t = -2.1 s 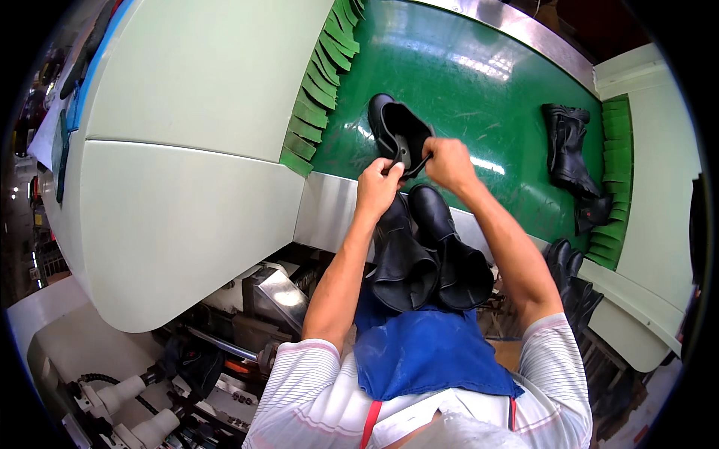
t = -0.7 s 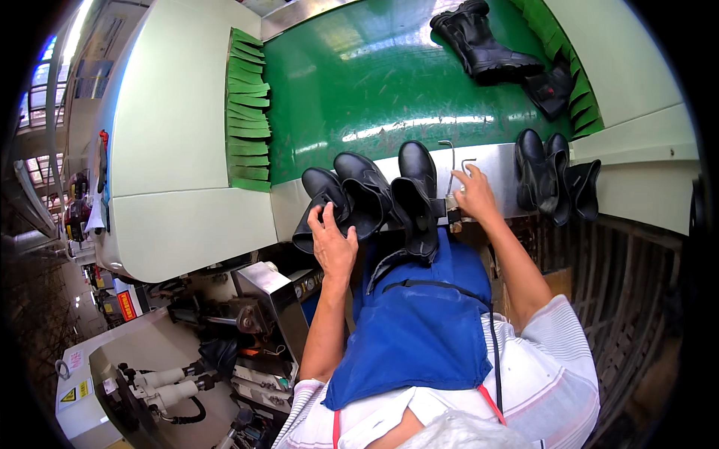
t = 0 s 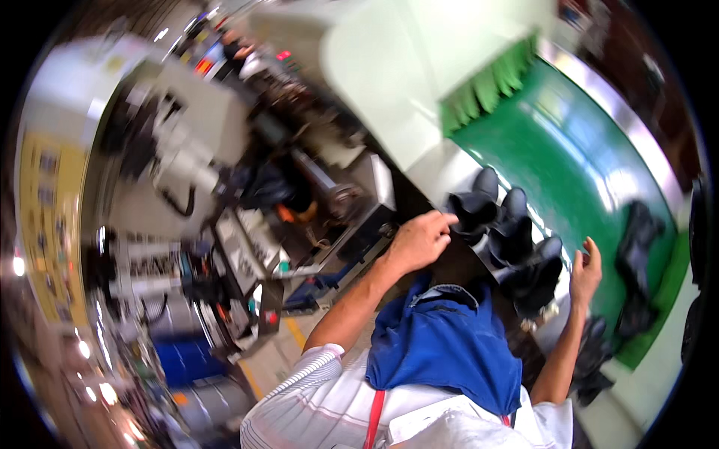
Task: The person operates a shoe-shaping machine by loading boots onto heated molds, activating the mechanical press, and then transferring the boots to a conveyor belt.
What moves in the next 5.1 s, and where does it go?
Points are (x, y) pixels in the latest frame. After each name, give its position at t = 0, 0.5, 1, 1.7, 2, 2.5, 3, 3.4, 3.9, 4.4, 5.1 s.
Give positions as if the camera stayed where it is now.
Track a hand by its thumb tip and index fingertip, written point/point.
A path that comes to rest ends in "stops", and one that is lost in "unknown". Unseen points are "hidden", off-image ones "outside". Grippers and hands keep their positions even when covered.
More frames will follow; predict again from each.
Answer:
black leather boot: (267, 185) (267, 185) (305, 176) (407, 191) (577, 188) (592, 198) (599, 208) stops
black leather boot: (208, 290) (208, 290) (202, 291) (206, 311) (203, 330) (246, 326) (565, 162) (600, 254) (587, 236) stops
left hand: (443, 237)/(452, 217) (264, 302)/(257, 292) (222, 293)/(207, 287) (180, 314)/(185, 313) (166, 335)/(166, 332) (179, 315)/(181, 310) (561, 186)/(550, 155) (584, 281)/(597, 255) (485, 262)/(493, 242) (502, 160)/(505, 153) (505, 103)/(497, 86)
right hand: (580, 252)/(587, 238) (282, 211)/(266, 190) (288, 165)/(299, 156) (301, 59)/(348, 44) (603, 107)/(604, 123) (570, 221)/(569, 223) (578, 219)/(552, 197) (596, 249)/(586, 225) (585, 243)/(587, 268) (576, 272)/(581, 271) (530, 332)/(535, 330)

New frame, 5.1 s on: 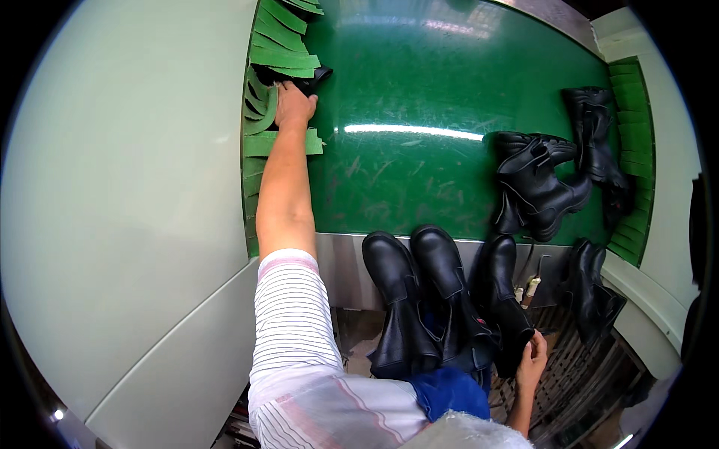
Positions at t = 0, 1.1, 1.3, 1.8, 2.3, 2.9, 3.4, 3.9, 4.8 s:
black leather boot: (298, 79) (433, 186) (438, 183) (442, 189) (428, 170) outside outside outside outside
left hand: (313, 97)/(285, 82) (421, 191)/(421, 194) (421, 193)/(414, 198) (429, 190)/(417, 193) (385, 354)/(378, 337) outside outside outside outside
right hand: (528, 343)/(531, 332) (475, 261)/(485, 232) (439, 225)/(453, 198) (460, 220)/(473, 196) (437, 137)/(460, 135) outside outside outside outside/(279, 446)

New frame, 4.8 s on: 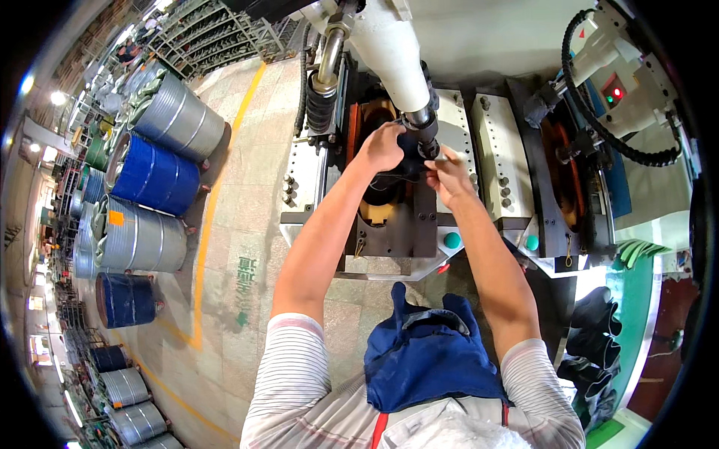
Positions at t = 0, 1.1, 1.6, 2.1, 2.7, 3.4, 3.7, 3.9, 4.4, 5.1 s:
black leather boot: (593, 311) (593, 311) (605, 323) (651, 361) (652, 347) (595, 180) (580, 176) (573, 178) (581, 168) (566, 188)
black leather boot: (393, 163) (358, 141) stops
left hand: (393, 145)/(404, 130) (360, 237)/(357, 216) (513, 314)/(516, 302) (581, 317)/(578, 315) (597, 338)/(594, 340) (571, 247)/(574, 236) (566, 238)/(567, 225) (572, 227)/(571, 215) (552, 174)/(544, 172) (538, 174)/(543, 163)
right hand: (429, 162)/(433, 149) (591, 324)/(604, 319) (609, 309)/(606, 314) (666, 350)/(661, 365) unknown

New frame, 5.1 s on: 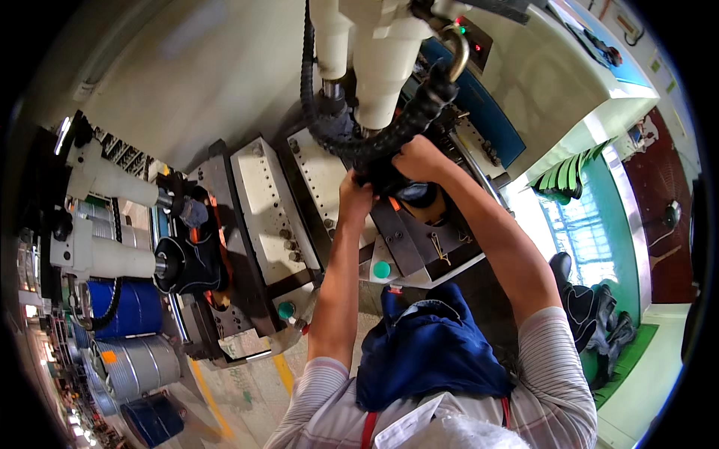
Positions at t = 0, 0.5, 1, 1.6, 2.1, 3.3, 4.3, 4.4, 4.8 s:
black leather boot: (404, 180) (406, 153) stops
black leather boot: (572, 191) (572, 191) (572, 191) (572, 191) (572, 191) (579, 192) (595, 262) (596, 267) (582, 265)
left hand: (369, 183)/(370, 166) (357, 177)/(360, 153) (376, 157)/(371, 135) (354, 121)/(357, 106) (423, 212)/(422, 201) (546, 197)/(543, 196) (555, 285)/(554, 282) (555, 284)/(552, 281) (542, 248)/(552, 244)
right hand: (397, 158)/(381, 133) (403, 227)/(399, 217) (423, 305)/(417, 300) (503, 361)/(503, 358) (555, 342)/(561, 335) (560, 332)/(563, 323) (559, 329)/(563, 318) (558, 331)/(563, 319) (565, 325)/(569, 313)

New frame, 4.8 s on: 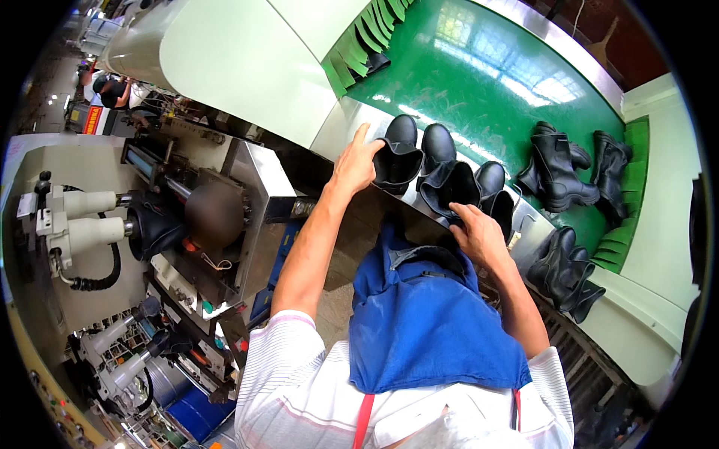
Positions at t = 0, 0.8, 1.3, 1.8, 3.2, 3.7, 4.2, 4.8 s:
black leather boot: (155, 223) (155, 223) (155, 223) (155, 223) (155, 223) (207, 207) (137, 236) (507, 52)
black leather boot: (174, 342) (174, 342) (174, 342) (174, 342) (188, 337) (181, 356) (191, 388) (219, 345)
left hand: (367, 162)/(380, 145) (372, 169)/(392, 146) (367, 172)/(366, 140) (339, 291)/(332, 267) (180, 340)/(180, 344) (172, 371)/(171, 364) (193, 423)/(185, 415) (180, 378)/(169, 361)
right hand: (455, 228)/(454, 208) (461, 175)/(455, 152) (517, 213)/(516, 203) (429, 213)/(423, 205) (180, 240)/(166, 225) (197, 197)/(200, 183) (101, 175)/(120, 177) (508, 26)/(506, 39)

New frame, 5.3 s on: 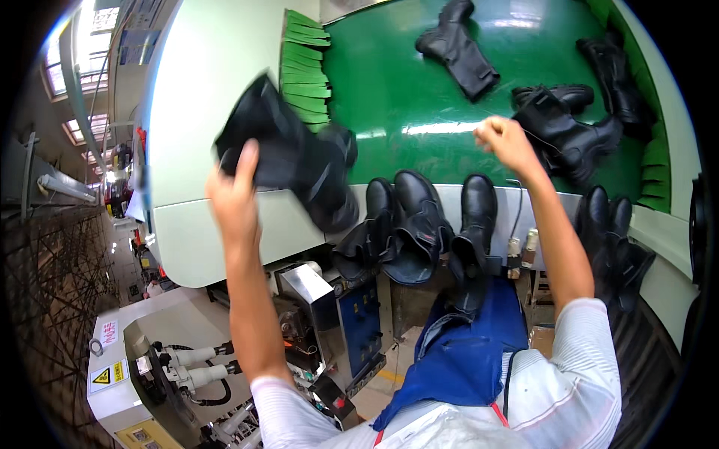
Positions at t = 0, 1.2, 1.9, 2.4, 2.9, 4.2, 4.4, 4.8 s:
black leather boot: (290, 155) (493, 79) (493, 79) (493, 79) hidden hidden hidden hidden
black leather boot: (368, 230) (374, 227) (313, 273) outside outside (302, 419) (297, 416) (300, 406)
black leather boot: (595, 241) (595, 241) (595, 238) (558, 200) (276, 270) (273, 315) (273, 315) (264, 331)
left hand: (253, 152)/(254, 145) (375, 247)/(363, 249) (254, 290)/(261, 285) outside outside (300, 416)/(304, 422) (293, 413)/(297, 418) (308, 408)/(301, 411)
right hand: (479, 130)/(479, 139) (590, 280)/(610, 268) (595, 262)/(600, 268) (590, 227)/(605, 182) (197, 302)/(188, 291) (256, 332)/(254, 322) (257, 332)/(254, 323) (266, 353)/(256, 350)

